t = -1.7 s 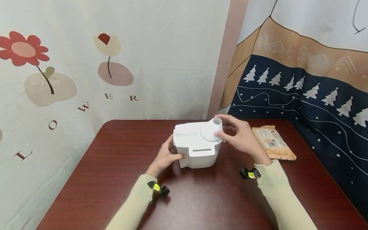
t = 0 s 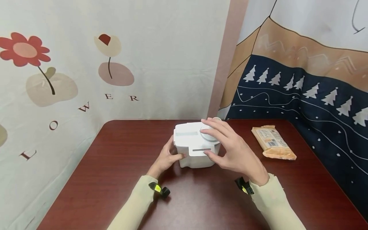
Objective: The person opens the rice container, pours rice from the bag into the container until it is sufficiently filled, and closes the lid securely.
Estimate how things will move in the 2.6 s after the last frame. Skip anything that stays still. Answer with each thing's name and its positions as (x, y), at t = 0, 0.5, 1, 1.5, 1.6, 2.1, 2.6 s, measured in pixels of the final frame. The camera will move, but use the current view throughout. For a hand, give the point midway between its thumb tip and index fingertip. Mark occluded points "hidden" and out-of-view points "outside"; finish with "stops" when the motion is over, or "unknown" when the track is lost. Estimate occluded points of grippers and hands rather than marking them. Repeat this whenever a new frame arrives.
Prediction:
right hand: (199, 143) (194, 148) (193, 151) (192, 150) stops

